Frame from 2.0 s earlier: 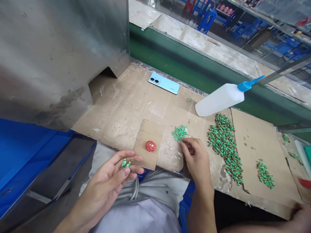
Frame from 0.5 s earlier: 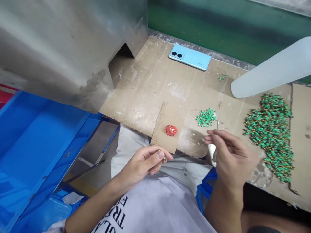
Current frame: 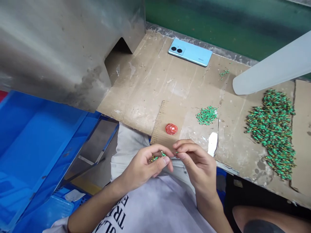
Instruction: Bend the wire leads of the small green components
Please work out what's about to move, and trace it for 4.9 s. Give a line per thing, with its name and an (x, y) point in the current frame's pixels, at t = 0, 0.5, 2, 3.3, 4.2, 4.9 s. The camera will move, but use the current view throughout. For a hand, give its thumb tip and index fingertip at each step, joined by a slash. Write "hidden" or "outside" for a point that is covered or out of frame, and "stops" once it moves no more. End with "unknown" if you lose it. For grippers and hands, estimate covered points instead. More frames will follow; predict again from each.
bunch of green and gold components: (155, 157) (154, 157) hidden hidden (128, 150) (147, 156)
small green component with wire lead: hidden (169, 156) (177, 130) hidden (164, 152) (170, 154)
left hand: (172, 157)/(173, 159) (168, 156)/(170, 160) (163, 147)/(165, 152) (150, 141)/(152, 149) (135, 144)/(136, 144) (151, 145)/(156, 147)
right hand: (178, 151)/(177, 153) (171, 158)/(169, 157) (180, 131)/(177, 134) (161, 146)/(159, 149) (167, 152)/(166, 157) (172, 154)/(171, 160)

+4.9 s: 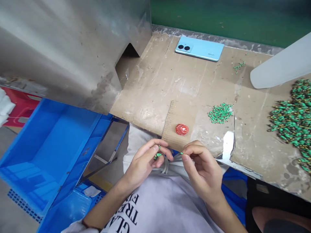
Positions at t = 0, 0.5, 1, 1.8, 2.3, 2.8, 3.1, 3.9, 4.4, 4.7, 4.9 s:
bunch of green and gold components: (157, 155) (158, 153) (154, 156) (157, 155) (158, 158) (159, 159) (160, 160) (156, 163) (157, 165) stops
small green component with wire lead: (181, 153) (185, 156) (180, 155) (175, 158) (174, 162) (174, 165) (175, 166) (174, 168) (173, 171) (173, 169) (175, 168)
left hand: (162, 144)/(167, 147) (164, 155)/(161, 156) (174, 155)/(169, 151) (173, 157)/(172, 156) (176, 162)/(173, 161) (176, 166)/(173, 165) (177, 167)/(174, 165) (179, 175)/(171, 169) (178, 176)/(171, 170) (178, 175)/(175, 168) (177, 172)/(177, 166)
right hand: (183, 154)/(183, 159) (185, 156)/(186, 160) (181, 156)/(181, 160) (179, 158)/(179, 161) (175, 159)/(175, 164) (175, 161)/(175, 167) (176, 164)/(176, 170) (175, 171)/(172, 171) (177, 174)/(169, 173) (179, 177)/(172, 173) (182, 178)/(172, 174)

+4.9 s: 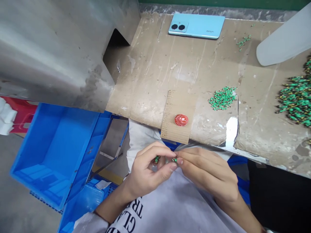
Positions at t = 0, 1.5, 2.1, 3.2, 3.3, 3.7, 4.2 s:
left hand: (177, 164)/(177, 158) (174, 159)/(174, 157) (172, 158)/(171, 160) (183, 174)/(170, 164) (183, 174)/(168, 164) (181, 168)/(165, 164) (174, 164)/(158, 175)
right hand: (183, 169)/(171, 167) (179, 161)/(174, 162) (178, 162)/(173, 161) (181, 168)/(179, 169) (181, 168)/(180, 170) (181, 169)/(180, 170) (176, 169)/(177, 169)

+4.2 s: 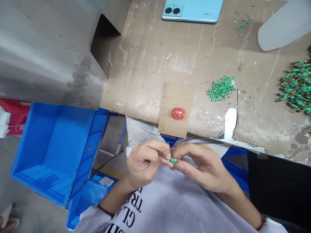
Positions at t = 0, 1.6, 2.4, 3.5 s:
bunch of green and gold components: hidden (132, 131) hidden (155, 148)
left hand: (171, 159)/(155, 171) (142, 129)/(138, 121) (168, 134)/(172, 141) (174, 144)/(176, 146)
right hand: (173, 164)/(174, 164) (296, 88)/(300, 72) (235, 109)/(234, 109) (179, 145)/(175, 149)

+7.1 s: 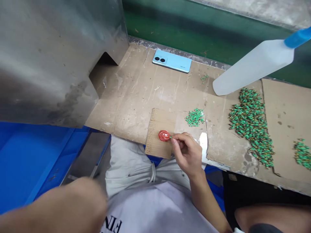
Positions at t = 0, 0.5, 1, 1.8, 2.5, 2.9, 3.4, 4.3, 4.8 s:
bunch of green and gold components: hidden hidden hidden hidden (136, 156) (126, 151) (142, 162) (127, 155) (132, 164)
small green component with wire lead: (171, 137) (172, 137) (171, 137) (170, 137) (170, 138) (174, 139) (169, 143) (160, 152) (166, 150)
right hand: (174, 140)/(171, 142) (175, 139)/(172, 141) (173, 139)/(171, 141) (172, 139)/(170, 141) (172, 139)/(171, 141) (176, 142)/(174, 145) (157, 154)/(156, 159) (163, 154)/(161, 158) (167, 153)/(164, 152)

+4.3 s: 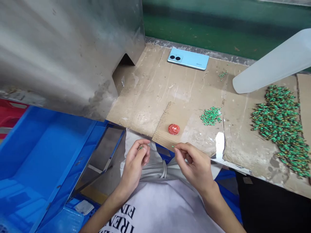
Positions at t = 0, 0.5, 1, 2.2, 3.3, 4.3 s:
bunch of green and gold components: (141, 148) (148, 154) (151, 158) (154, 158) stops
small green component with wire lead: (173, 147) (179, 145) (179, 153) (168, 161) (169, 165) (169, 168)
left hand: (149, 145)/(149, 144) (162, 153)/(157, 153) (167, 158)/(163, 153) (168, 164)/(168, 162) (168, 167)/(166, 164) (168, 168)/(165, 166)
right hand: (177, 149)/(174, 152) (181, 148)/(178, 147) (181, 154)/(180, 156) (169, 160)/(168, 164) (169, 162)/(169, 167) (171, 166)/(170, 171)

